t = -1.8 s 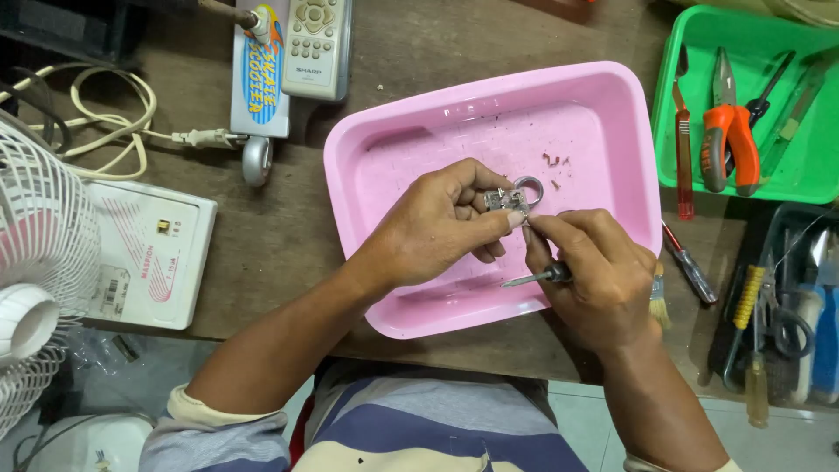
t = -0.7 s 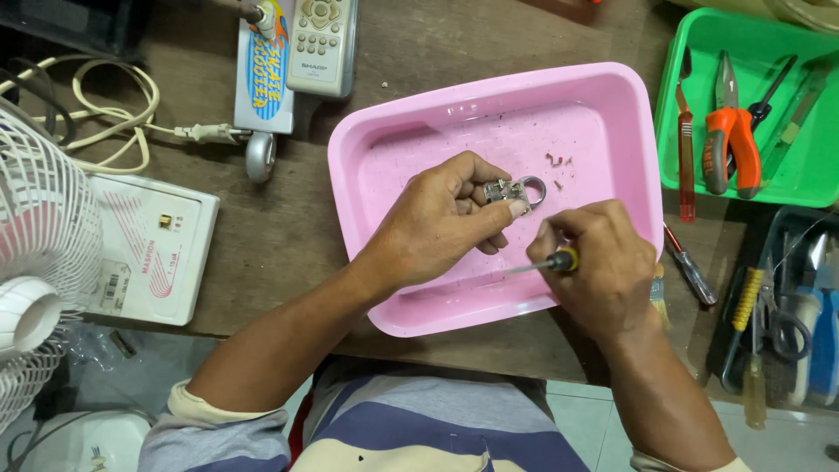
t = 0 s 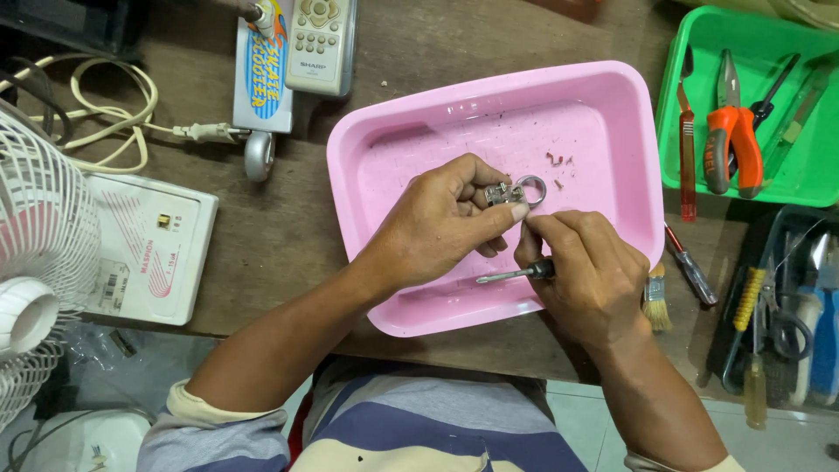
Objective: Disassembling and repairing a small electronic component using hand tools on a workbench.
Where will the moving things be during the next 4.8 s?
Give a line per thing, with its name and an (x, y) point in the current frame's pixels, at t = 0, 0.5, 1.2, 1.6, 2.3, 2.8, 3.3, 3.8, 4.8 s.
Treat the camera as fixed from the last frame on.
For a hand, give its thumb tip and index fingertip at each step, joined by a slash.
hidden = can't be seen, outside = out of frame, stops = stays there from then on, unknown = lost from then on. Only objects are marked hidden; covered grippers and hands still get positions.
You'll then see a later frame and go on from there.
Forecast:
small clear switch contact block: (503, 194) (506, 194) (503, 194) (502, 188) (505, 193) (508, 198) (507, 188) (510, 194) (511, 211)
yellow-handled screwdriver: (540, 269) (544, 258) (545, 265) (523, 271) (550, 265) (539, 263) (585, 210) (602, 246) (599, 248)
left hand: (522, 211)/(510, 197) (523, 212)/(510, 198) (523, 210)/(510, 196) (523, 205)/(512, 194) (528, 208)/(505, 201) (528, 214)/(509, 205) (514, 203)/(516, 176) (507, 218)/(524, 185) (510, 234)/(523, 205)
right hand: (538, 217)/(534, 221) (538, 211)/(554, 222) (538, 214)/(535, 220) (502, 236)/(523, 234) (534, 213)/(539, 214) (530, 221)/(547, 221) (568, 229)/(593, 200) (610, 265)/(596, 229) (605, 271)/(601, 239)

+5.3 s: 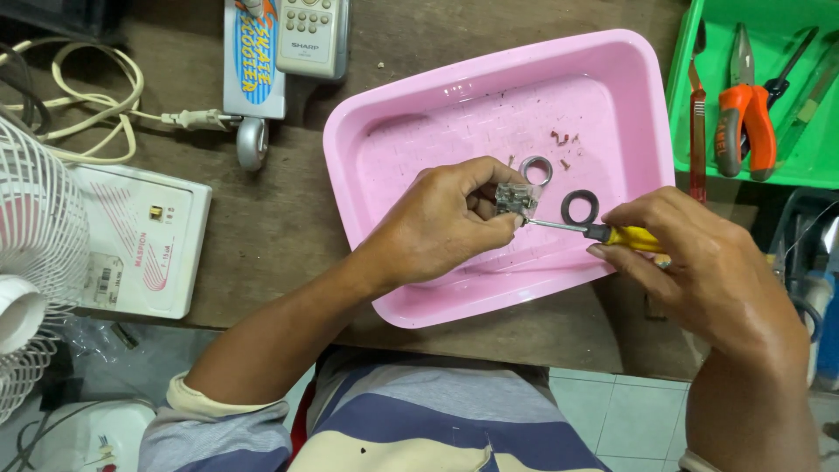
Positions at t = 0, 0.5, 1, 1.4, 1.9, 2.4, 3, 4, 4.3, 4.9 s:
yellow-handled screwdriver: (604, 233) (601, 227) (605, 227) (601, 227) (600, 224) (603, 224) (603, 213) (599, 229) (600, 221) (564, 242)
left hand: (512, 223)/(529, 199) (510, 219)/(525, 195) (509, 219)/(524, 195) (503, 220)/(520, 196) (506, 214)/(522, 192) (505, 224)/(519, 194) (508, 220)/(527, 184) (512, 220)/(529, 190) (509, 219)/(527, 189) (518, 210)/(524, 182)
right hand: (603, 257)/(611, 229) (606, 245)/(609, 221) (608, 241)/(616, 217) (597, 250)/(605, 200) (599, 245)/(608, 214) (597, 244)/(609, 202) (605, 215)/(614, 204) (604, 247)/(599, 215) (615, 217)/(613, 213) (530, 228)/(543, 211)

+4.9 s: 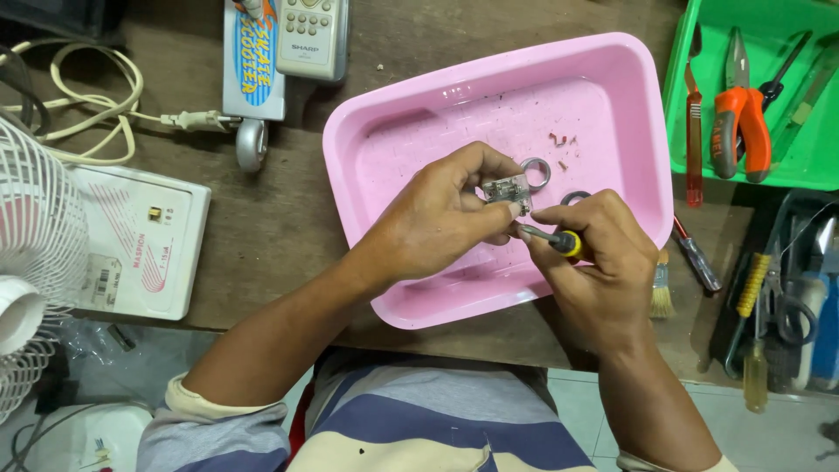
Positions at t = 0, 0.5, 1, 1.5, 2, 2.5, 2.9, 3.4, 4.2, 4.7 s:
yellow-handled screwdriver: (560, 241) (559, 241) (557, 247) (541, 260) (549, 253) (550, 255) (551, 263) (534, 260) (578, 237) (552, 240)
left hand: (514, 209)/(520, 182) (519, 211)/(525, 183) (518, 201)/(516, 182) (524, 198)/(518, 183) (522, 195)/(521, 181) (525, 202)/(523, 186) (526, 205)/(527, 184) (524, 202)/(519, 187) (515, 189)/(514, 164) (513, 188)/(510, 163)
right hand: (526, 228)/(539, 211) (547, 226)/(543, 221) (537, 219)/(546, 213) (520, 228)/(538, 230) (532, 214)/(547, 199) (552, 207)/(556, 205) (541, 215)/(550, 208) (542, 226)/(538, 208) (554, 237)/(576, 223) (581, 208)/(599, 188)

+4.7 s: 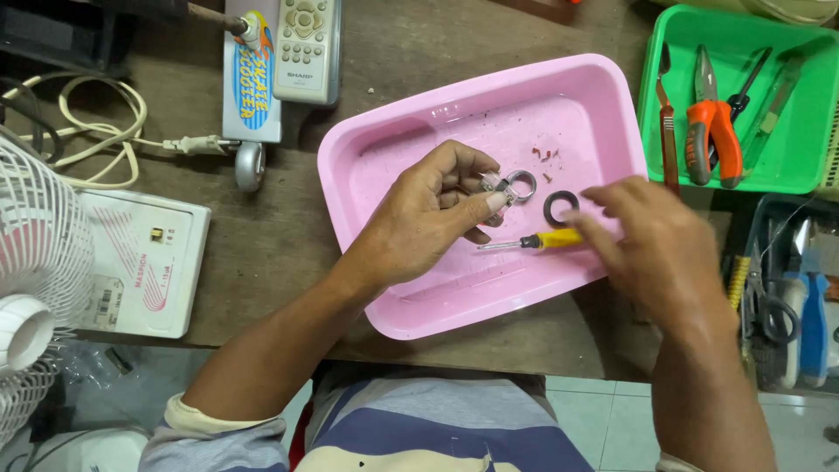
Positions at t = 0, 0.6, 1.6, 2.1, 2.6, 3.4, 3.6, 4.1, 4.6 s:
small clear switch contact block: (496, 190) (495, 190) (472, 172) (480, 183) (484, 191) (487, 192) (488, 190) (494, 190) (496, 200)
orange-handled needle-nose pliers: (709, 117) (709, 115) (541, 286) (547, 279) (550, 282) (557, 282) (558, 284) (690, 216) (713, 142)
left hand: (501, 199)/(498, 176) (498, 199)/(508, 167) (485, 187)/(493, 155) (492, 196)/(506, 162) (502, 206)/(517, 173) (502, 208)/(519, 172) (499, 206)/(516, 169) (494, 199)/(510, 160) (492, 201)/(517, 179)
right hand: (568, 217)/(585, 197) (682, 126)/(733, 144) (561, 332)/(521, 286) (572, 324)/(530, 280) (576, 322)/(534, 287) (573, 316)/(537, 299) (575, 317)/(539, 295) (699, 245)/(686, 211) (708, 153)/(738, 128)

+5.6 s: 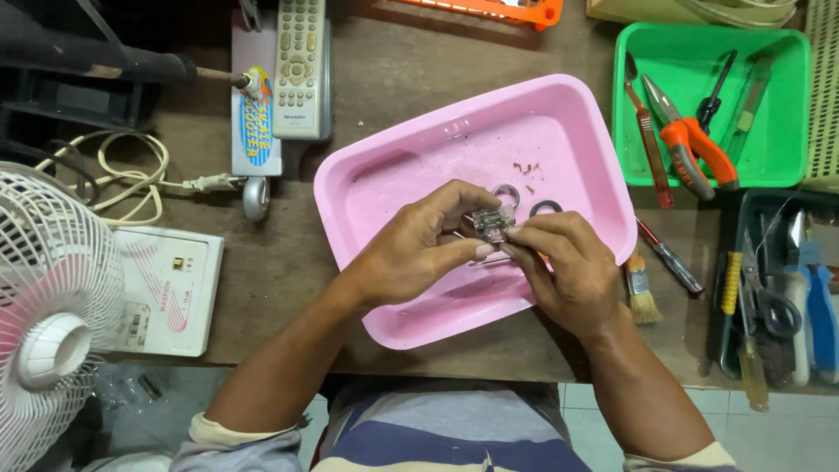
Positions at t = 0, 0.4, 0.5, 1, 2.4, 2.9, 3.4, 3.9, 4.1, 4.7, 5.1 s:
small clear switch contact block: (492, 223) (497, 224) (496, 221) (487, 211) (450, 213) (447, 213) (452, 210) (450, 214) stops
yellow-handled screwdriver: (496, 260) (496, 260) (496, 260) (496, 260) (549, 243) (530, 244) (529, 245) (525, 248) (534, 253) stops
left hand: (484, 247)/(499, 201) (491, 247)/(506, 202) (489, 246)/(504, 201) (478, 232)/(495, 190) (448, 232)/(465, 193) (445, 230)/(460, 191) (449, 229)/(461, 193) (448, 232)/(461, 199) stops
right hand: (508, 240)/(509, 229) (512, 242)/(514, 229) (511, 239)/(511, 226) (528, 227)/(529, 214) (551, 259)/(543, 235) (538, 255)/(522, 233) (537, 255)/(521, 235) (533, 259)/(521, 238) (538, 272)/(536, 242) (539, 261)/(533, 240) (533, 275)/(542, 238)

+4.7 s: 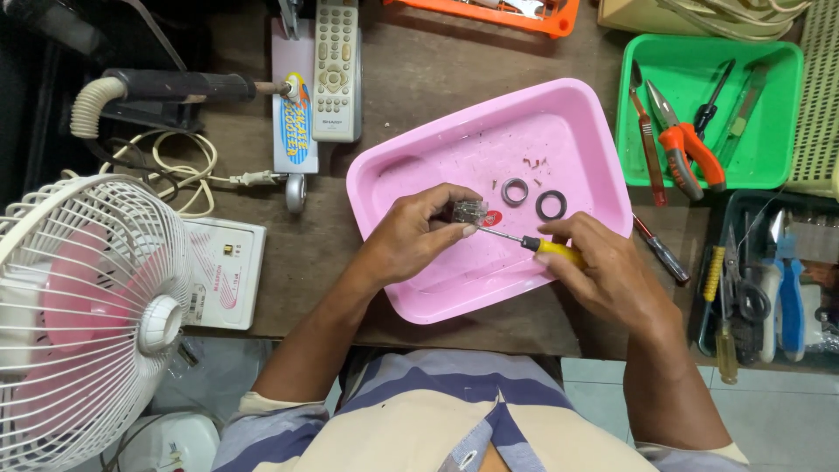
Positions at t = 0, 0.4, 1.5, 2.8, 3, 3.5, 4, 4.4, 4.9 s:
small clear switch contact block: (469, 212) (469, 214) (471, 264) stops
yellow-handled screwdriver: (539, 245) (539, 248) (541, 282) (536, 287) (534, 282) (536, 284) (535, 282) (537, 289) (536, 290)
left hand: (467, 229)/(479, 199) (466, 229)/(478, 200) (474, 280)/(480, 255) (469, 277)/(472, 254) (464, 278)/(471, 245) stops
right hand: (545, 251)/(540, 233) (539, 263)/(548, 231) (544, 295)/(538, 265) (538, 306)/(544, 274) (541, 289)/(532, 275) (539, 298)/(535, 265) (540, 298)/(530, 277) (534, 305)/(526, 273) (534, 307)/(529, 273)

